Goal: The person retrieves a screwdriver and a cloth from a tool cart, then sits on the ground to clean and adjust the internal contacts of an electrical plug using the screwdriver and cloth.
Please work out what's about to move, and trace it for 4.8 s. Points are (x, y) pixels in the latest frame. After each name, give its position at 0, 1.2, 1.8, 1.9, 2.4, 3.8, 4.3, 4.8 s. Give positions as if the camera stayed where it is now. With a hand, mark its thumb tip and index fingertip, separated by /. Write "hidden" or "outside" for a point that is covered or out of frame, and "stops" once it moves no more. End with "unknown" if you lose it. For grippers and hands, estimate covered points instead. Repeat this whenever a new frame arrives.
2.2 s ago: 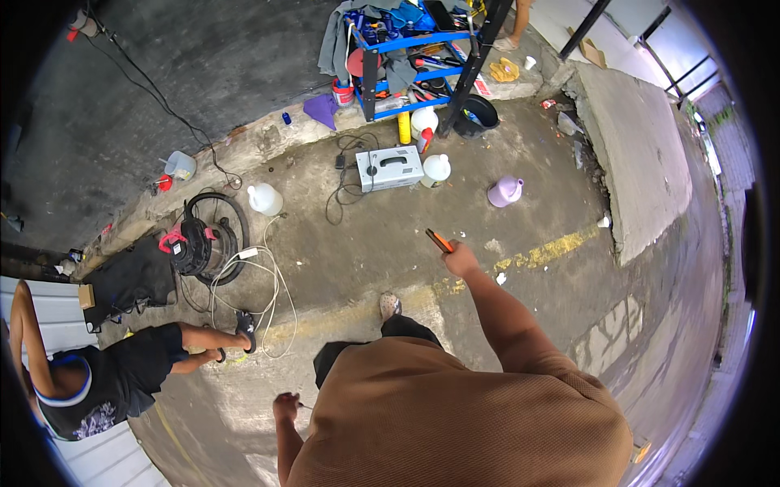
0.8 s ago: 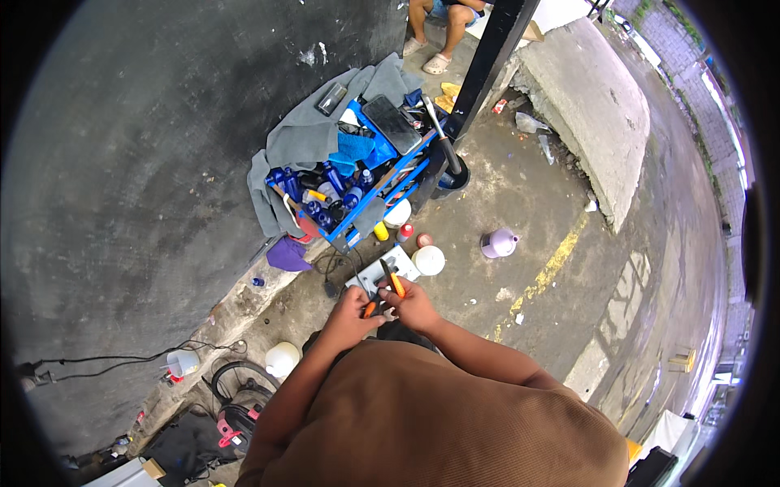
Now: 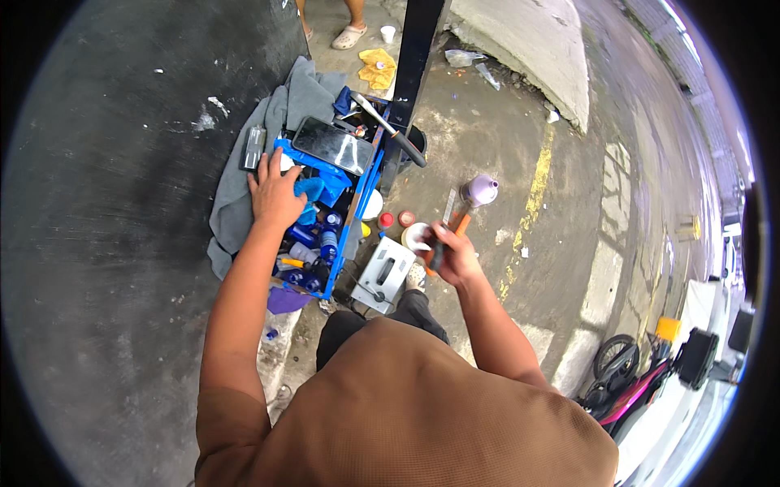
orange-handled screwdriver and cutter: (445, 234) (390, 158) (356, 158) (348, 159) (418, 167) (491, 255) (489, 257) (479, 245)
black smartphone: (333, 145) (317, 148) (315, 159) (309, 151) (362, 148) (446, 233) (443, 235) (425, 224)
large gray towel: (241, 189) (241, 189) (241, 189) (241, 189) (241, 189) (203, 179) (234, 204) (230, 220)
blue microfiber cloth: (310, 195) (310, 195) (310, 195) (310, 195) (310, 195) (216, 150) (265, 195) (279, 189)
left hand: (300, 197)/(296, 170) (307, 156)/(320, 125) (295, 171)/(319, 133) (290, 183)/(285, 125) (290, 197)/(291, 146) (204, 92)/(207, 77) (256, 175)/(244, 153) (240, 251)/(211, 226)
right hand: (436, 224)/(429, 224) (377, 151)/(371, 150) (347, 151)/(340, 155) (341, 150)/(334, 154) (412, 158)/(400, 150) (489, 249)/(480, 246) (490, 250)/(479, 251) (478, 233)/(468, 236)

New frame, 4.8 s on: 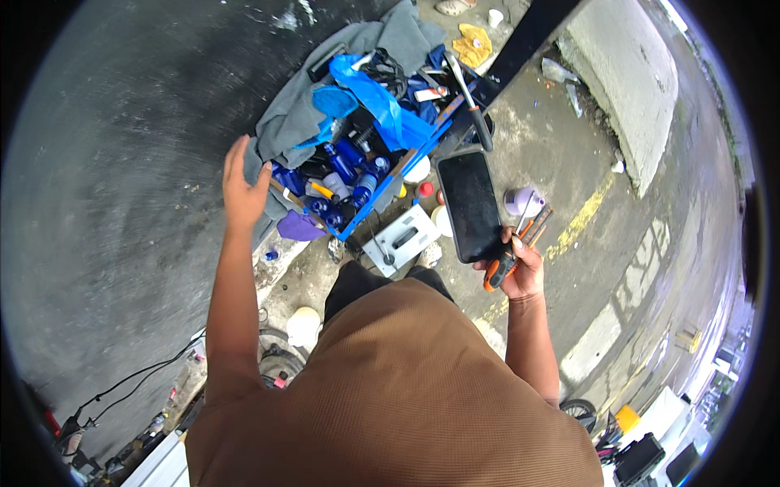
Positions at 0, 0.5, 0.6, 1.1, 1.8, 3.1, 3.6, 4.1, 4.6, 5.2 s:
orange-handled screwdriver and cutter: (513, 250) (386, 128) (357, 127) (294, 139) (444, 272) (415, 348) (416, 350) (421, 348) (415, 351) (412, 349)
black smartphone: (470, 206) (349, 91) (331, 91) (295, 108) (295, 108) hidden hidden hidden hidden hidden
small gray rag: hidden hidden hidden hidden hidden (372, 166) (371, 154) (371, 141) stops
red round polishing pad: hidden hidden hidden (320, 194) (320, 194) (320, 194) (320, 194) (320, 194) (336, 185) (333, 168)
left hand: (275, 160)/(255, 126) (353, 152)/(341, 104) (335, 160)/(330, 120) (262, 202)/(266, 190) (273, 292)/(275, 291) (356, 153)/(342, 143) (407, 121)/(403, 100) (363, 262)/(366, 258) (337, 195)/(332, 165) (339, 144)/(331, 113)
right hand: (518, 237)/(506, 236) (388, 106)/(379, 108) (359, 105)/(352, 106) (290, 121)/(292, 124) (432, 265)/(431, 260) (411, 352)/(418, 345) (413, 353)/(421, 345) (416, 349)/(424, 344) (411, 352)/(420, 346) (409, 353)/(417, 345)

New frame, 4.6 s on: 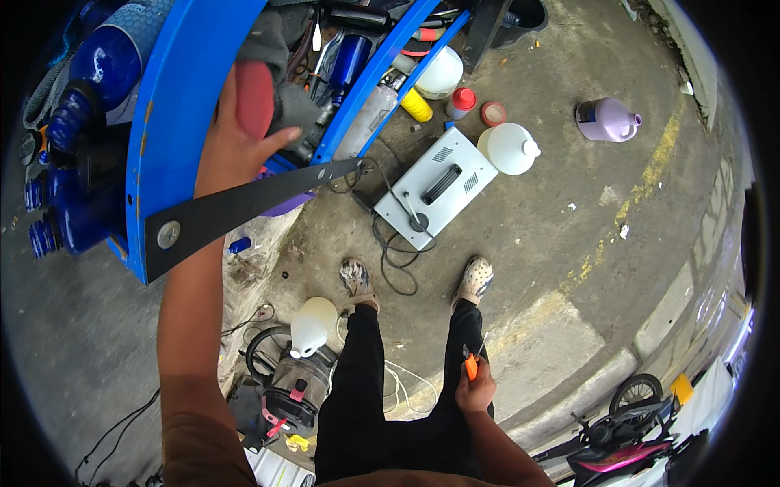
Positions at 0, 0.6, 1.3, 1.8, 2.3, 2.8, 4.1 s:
red round polishing pad: (252, 100) (241, 69) (230, 37) hidden hidden hidden (217, 87)
left hand: (279, 126)/(243, 66) (262, 31)/outside (266, 95)/(272, 72) (220, 67)/(242, 20) (243, 51)/(257, 2) (211, 8)/outside (196, 244)/(205, 210)

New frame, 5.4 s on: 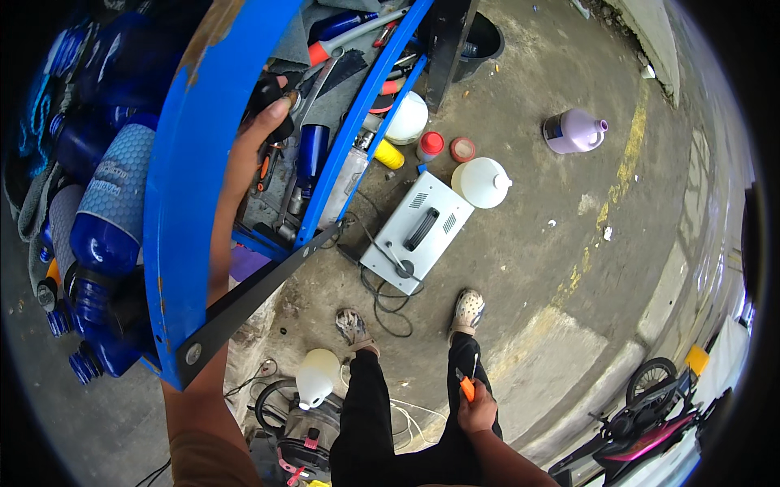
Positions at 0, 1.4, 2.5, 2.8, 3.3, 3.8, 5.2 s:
orange-handled screwdriver and cutter: (467, 386) (466, 382) (470, 384) (467, 386) (444, 340) (435, 324) (418, 321)
black bottle: (273, 107) (330, 76) hidden hidden hidden hidden hidden
dark blue bottle: (312, 156) (312, 156) (310, 144) (309, 141) (266, 128) stops
left hand: (275, 110)/(259, 75) (336, 98)/(322, 50) (284, 122)/(280, 99) (310, 121)/(308, 101) (166, 301)/(182, 272) (296, 168)/(290, 151) (308, 158)/(290, 121)
right hand: (462, 393)/(473, 380) (461, 390)/(471, 378) (465, 390)/(475, 379) (463, 391)/(472, 379) (432, 339)/(435, 340) (423, 324)/(425, 320) (405, 324)/(406, 323)

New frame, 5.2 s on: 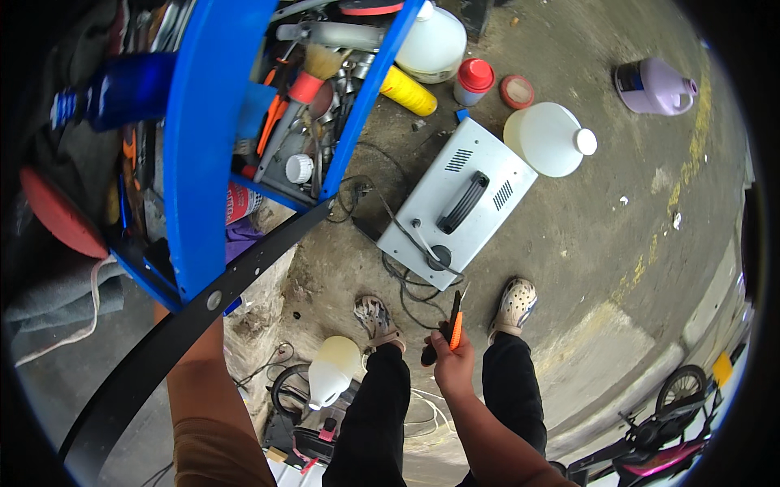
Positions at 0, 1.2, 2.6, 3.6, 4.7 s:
orange-handled screwdriver and cutter: (451, 329) (442, 333) (441, 336) (430, 331) (437, 340)
left hand: (277, 108)/(246, 61) (257, 81)/(260, 57) (269, 97)/(266, 78) (327, 94)/(318, 87) (228, 257)/(230, 261)
right hand: (434, 333)/(436, 329) (426, 336)/(428, 332) (423, 340)/(427, 335) (413, 338)/(416, 339) (421, 345)/(424, 343)

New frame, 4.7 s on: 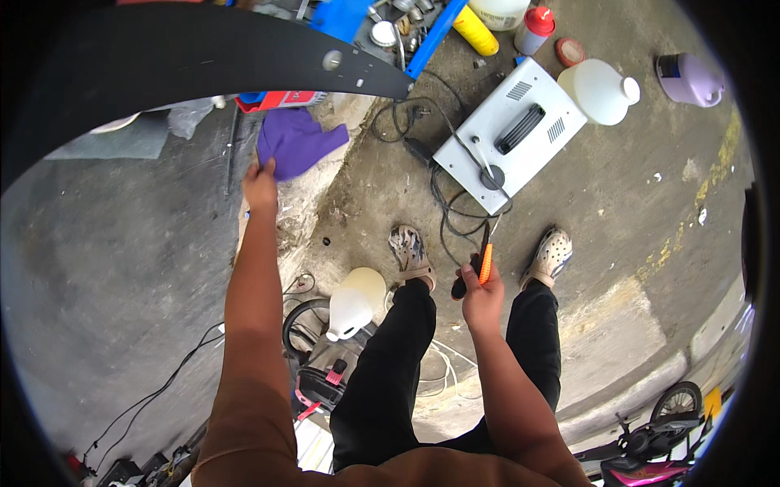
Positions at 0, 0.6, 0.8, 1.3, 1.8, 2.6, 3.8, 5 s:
orange-handled screwdriver and cutter: (481, 263) (492, 414) (560, 483) hidden outside (112, 450) hidden hidden
purple cloth: (296, 141) (446, 367) (529, 388) (472, 443) (262, 414) (203, 390) (257, 467) (678, 462)
left hand: (272, 160)/(272, 166) (433, 382)/(428, 374) (493, 441)/(476, 420) (414, 465)/(447, 458) (217, 485)/outside (162, 453)/(162, 422) outside unknown
right hand: (465, 266)/(467, 265) (459, 426)/(462, 409) outside/(520, 477) outside outside (152, 451)/(132, 449) outside unknown

